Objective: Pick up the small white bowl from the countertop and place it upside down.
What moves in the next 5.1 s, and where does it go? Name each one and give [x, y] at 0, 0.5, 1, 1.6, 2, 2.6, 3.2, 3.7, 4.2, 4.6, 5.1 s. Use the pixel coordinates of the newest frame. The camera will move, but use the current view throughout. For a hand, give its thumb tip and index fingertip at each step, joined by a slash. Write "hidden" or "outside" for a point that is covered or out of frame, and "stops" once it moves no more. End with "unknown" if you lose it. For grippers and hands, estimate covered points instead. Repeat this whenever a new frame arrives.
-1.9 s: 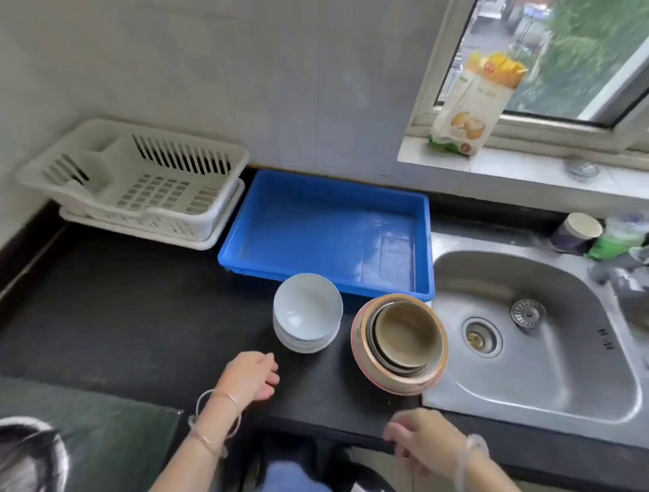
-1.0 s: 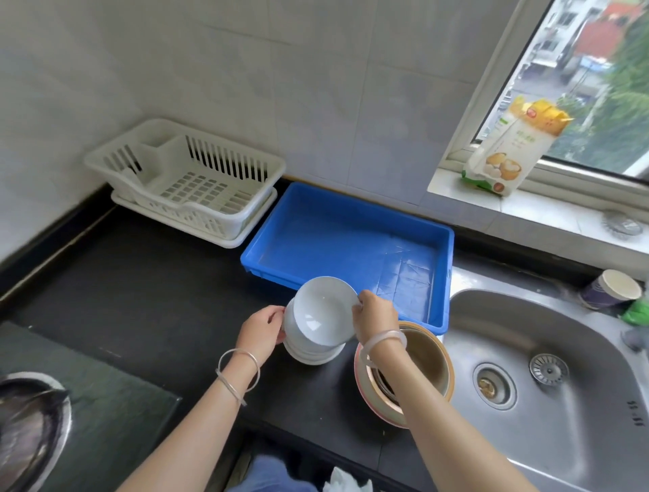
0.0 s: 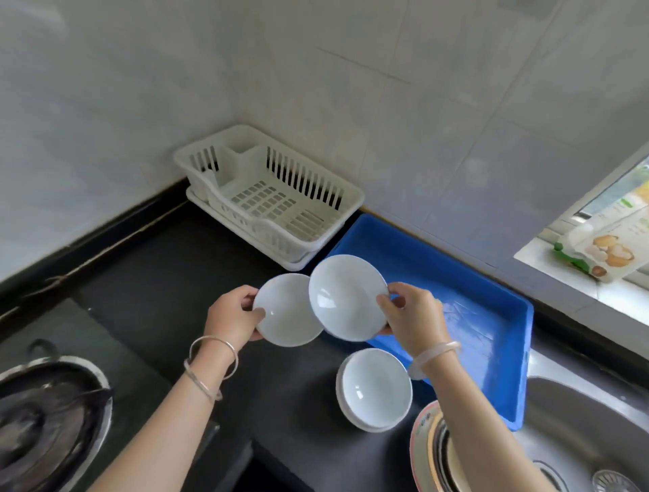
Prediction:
small white bowl: [348, 297] [229, 266] [198, 243] [188, 233] [177, 221] [169, 214] stops
small white bowl: [288, 309] [169, 291] [135, 265] [133, 257] [126, 248] [123, 244] stops
small white bowl: [376, 387] [376, 387] [376, 387] [376, 387] [376, 387] [376, 387] [376, 387] [376, 387] [379, 379] [405, 370] [415, 356]
small white bowl: hidden hidden hidden hidden hidden hidden hidden hidden [356, 398] [370, 389] [368, 364]
left hand: [262, 308]/[268, 296] [145, 307]/[141, 296] [122, 280]/[110, 274] [122, 270]/[111, 269] [115, 261]/[108, 263] [117, 259]/[111, 261] [211, 282]/[215, 278] [347, 368]/[347, 354] [344, 362]/[346, 360] [344, 361]/[346, 366] [342, 341]/[349, 340]
right hand: [384, 295]/[377, 304] [257, 262]/[252, 265] [219, 245]/[220, 245] [206, 242]/[210, 238] [194, 231]/[199, 228] [183, 226]/[192, 226] [248, 249]/[237, 248] [389, 358]/[386, 350] [414, 363]/[415, 357] [438, 363]/[436, 357] [448, 351]/[443, 345]

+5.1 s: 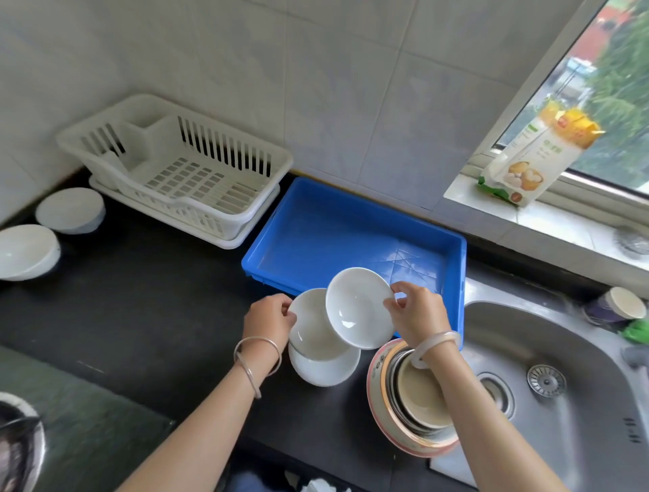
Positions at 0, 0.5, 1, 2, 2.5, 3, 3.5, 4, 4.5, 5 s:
small white bowl: [361, 307] [268, 270] [155, 250] [133, 241] [119, 233] stops
small white bowl: [317, 325] [199, 293] [75, 290] [71, 283] stops
small white bowl: [324, 363] [324, 363] [324, 363] [324, 363] [324, 363] [324, 363] [324, 363] [322, 347] [329, 342] [336, 308]
wider white bowl: hidden hidden hidden hidden hidden hidden hidden hidden [309, 367] [304, 344]
left hand: [288, 309]/[295, 306] [162, 303]/[163, 292] [47, 317]/[41, 308] [45, 307]/[42, 307] [46, 304]/[44, 305] [84, 313]/[75, 312] [242, 318]/[248, 310] [294, 350]/[294, 326] [295, 349]/[296, 333] [275, 344]/[273, 324]
right hand: [389, 296]/[385, 292] [297, 262]/[291, 259] [184, 248]/[182, 242] [154, 249]/[164, 237] [140, 242]/[150, 231] [152, 242]/[152, 243] [302, 292]/[298, 300] [349, 332]/[356, 327] [360, 322]/[361, 319] [367, 300]/[364, 297]

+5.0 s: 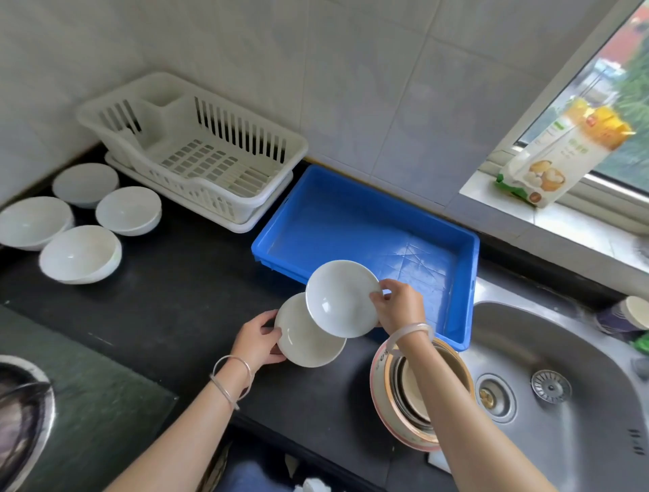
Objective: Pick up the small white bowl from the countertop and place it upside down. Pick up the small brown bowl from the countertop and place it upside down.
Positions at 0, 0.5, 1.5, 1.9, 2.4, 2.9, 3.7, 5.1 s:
small white bowl: [343, 298] [252, 266] [204, 247] [194, 240] [183, 235] stops
wider white bowl: [309, 332] [178, 301] [136, 289] [134, 286] stops
small brown bowl: [421, 385] [421, 385] [421, 385] [421, 385] [421, 385] [421, 385] [438, 387] [469, 390]
left hand: [280, 329]/[280, 309] [144, 323]/[137, 304] [107, 315]/[99, 302] [109, 309]/[97, 304] [107, 309]/[98, 305] [185, 322]/[188, 314] [406, 364]/[407, 351] [411, 359]/[412, 363]
right hand: [375, 291]/[372, 288] [277, 260]/[274, 256] [222, 252]/[224, 249] [214, 247]/[217, 244] [205, 246]/[208, 244] [247, 270]/[241, 272] [461, 382]/[465, 382] [490, 378]/[497, 387]

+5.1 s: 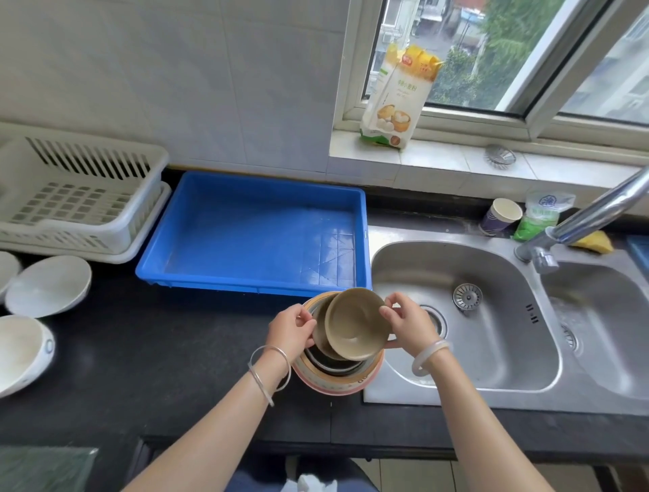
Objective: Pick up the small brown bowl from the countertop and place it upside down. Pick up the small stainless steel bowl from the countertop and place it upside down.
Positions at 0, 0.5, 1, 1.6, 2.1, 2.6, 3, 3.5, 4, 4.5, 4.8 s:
small brown bowl: [358, 324] [317, 288] [175, 302] [118, 309] [110, 305] stops
small brown bowl: [327, 327] [266, 299] [117, 356] [71, 373] [76, 371] stops
small stainless steel bowl: hidden [330, 331] [330, 331] [330, 331] [330, 331] [330, 331] [330, 331] [335, 334] [355, 317] [366, 319] [368, 319]
left hand: [313, 318]/[313, 321] [235, 308]/[233, 310] [92, 385]/[83, 388] [54, 406]/[44, 407] [52, 404]/[47, 401] [70, 405]/[77, 405] [200, 346]/[203, 339] [301, 324]/[300, 310] [306, 316]/[309, 307] [319, 312]/[316, 314] [317, 311]/[314, 316]
right hand: [383, 308]/[386, 313] [339, 277]/[340, 278] [209, 295]/[207, 292] [149, 305]/[150, 294] [139, 303]/[143, 292] [157, 306]/[149, 310] [275, 294]/[266, 300] [360, 323]/[364, 321] [382, 309]/[386, 310] [391, 314]/[397, 315] [392, 314]/[392, 310]

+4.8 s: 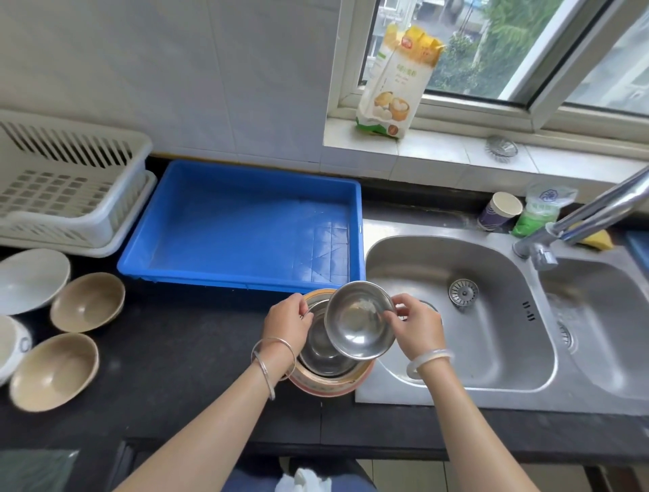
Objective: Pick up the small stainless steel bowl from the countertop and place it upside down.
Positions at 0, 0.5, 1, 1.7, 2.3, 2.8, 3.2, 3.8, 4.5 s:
small stainless steel bowl: [360, 320] [322, 294] [199, 309] [155, 317] stops
small stainless steel bowl: [324, 345] [273, 311] [165, 367] [141, 385] [138, 385] [123, 390] stops
small stainless steel bowl: hidden [325, 333] [325, 333] [325, 333] [325, 333] [325, 333] [325, 333] [331, 335] [354, 316]
left hand: [308, 310]/[304, 315] [241, 300]/[238, 307] [119, 378]/[121, 371] [92, 408]/[95, 401] [87, 408]/[91, 399] [93, 396]/[95, 379] [275, 325]/[270, 313] [302, 331]/[297, 319] [302, 332]/[294, 316]
right hand: [386, 313]/[386, 309] [353, 286]/[351, 282] [239, 300]/[233, 298] [190, 313]/[189, 307] [185, 309]/[188, 304] [223, 299]/[215, 302] [355, 319]/[365, 306] [363, 319]/[365, 316] [384, 309]/[386, 316]

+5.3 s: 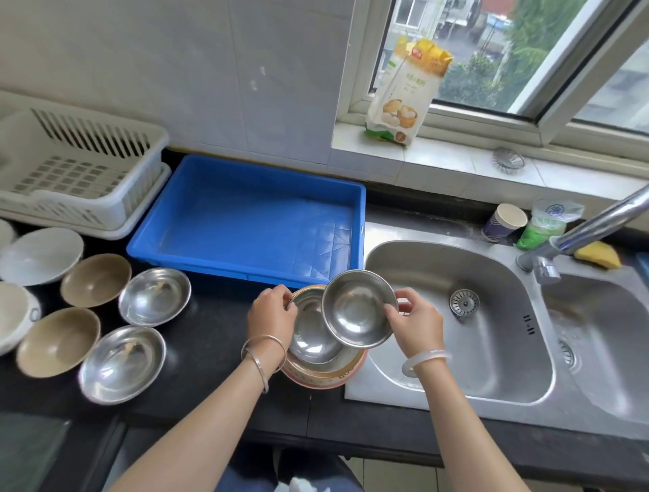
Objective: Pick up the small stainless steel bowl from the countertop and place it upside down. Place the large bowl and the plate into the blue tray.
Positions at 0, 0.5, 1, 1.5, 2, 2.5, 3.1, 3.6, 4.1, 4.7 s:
small stainless steel bowl: [359, 308] [290, 279] [227, 297] [221, 306] [224, 303] stops
wider stainless steel bowl: [315, 330] [242, 329] [199, 378] [200, 378] [204, 374] [201, 370] stops
large orange-rimmed bowl: [323, 343] [323, 343] [323, 343] [323, 343] [323, 343] [323, 343] [318, 330] [298, 331] [345, 315] [395, 380]
left hand: [291, 300]/[291, 299] [206, 309]/[209, 308] [165, 362]/[170, 363] [172, 354]/[179, 355] [170, 353]/[187, 333] [172, 334]/[189, 319] [280, 317]/[283, 312] [267, 298]/[271, 305] [311, 278]/[313, 281] [362, 344]/[361, 345]
right hand: [387, 305]/[384, 301] [315, 271]/[316, 271] [261, 289]/[256, 291] [259, 299]/[252, 303] [255, 298]/[249, 299] [267, 283]/[261, 283] [358, 321]/[358, 317] [338, 335]/[337, 342] [392, 333]/[386, 338] [438, 395]/[431, 396]

